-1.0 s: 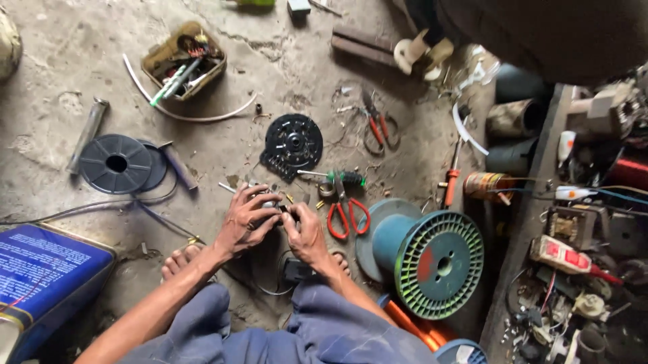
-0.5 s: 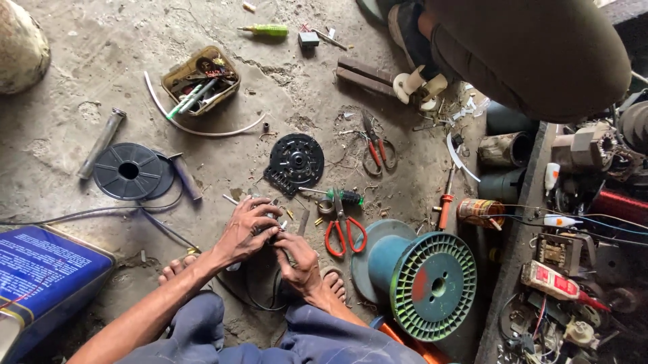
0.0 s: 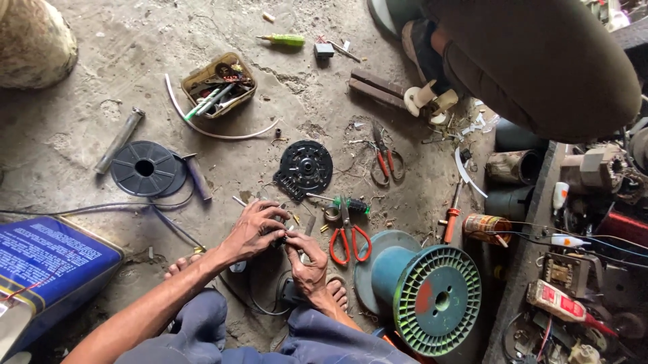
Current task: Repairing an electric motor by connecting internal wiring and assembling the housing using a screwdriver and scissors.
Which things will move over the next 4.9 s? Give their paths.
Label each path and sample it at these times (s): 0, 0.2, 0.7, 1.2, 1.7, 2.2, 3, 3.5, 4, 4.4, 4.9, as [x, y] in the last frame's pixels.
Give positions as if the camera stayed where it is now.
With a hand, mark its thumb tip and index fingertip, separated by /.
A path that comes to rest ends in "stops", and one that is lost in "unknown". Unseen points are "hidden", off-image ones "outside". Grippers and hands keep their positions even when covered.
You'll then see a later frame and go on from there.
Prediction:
thin flat metal blade: [309, 227] [308, 228] [311, 226] [307, 231] [303, 236] [290, 233] hidden hidden hidden [304, 250] [298, 236]
right hand: [286, 244]/[286, 241] [281, 251]/[279, 248] [302, 236]/[300, 230] [291, 232]/[290, 230] [290, 235]/[291, 228] [291, 230]/[290, 226] [292, 232]/[295, 236] [290, 238]/[291, 232] [289, 240]/[289, 235] [301, 229]/[301, 225] [294, 231]/[291, 230]

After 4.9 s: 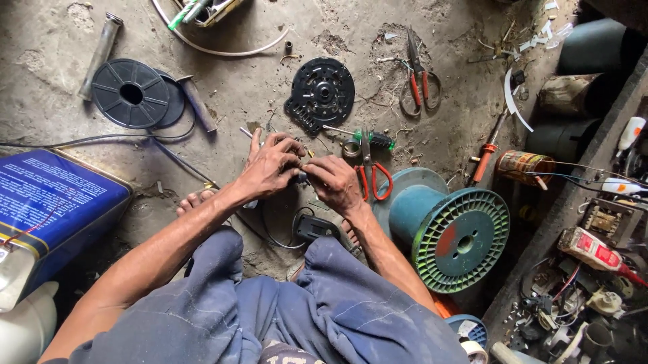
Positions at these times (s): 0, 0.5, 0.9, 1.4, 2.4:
thin flat metal blade: [313, 175] [307, 159] hidden hidden [322, 175]

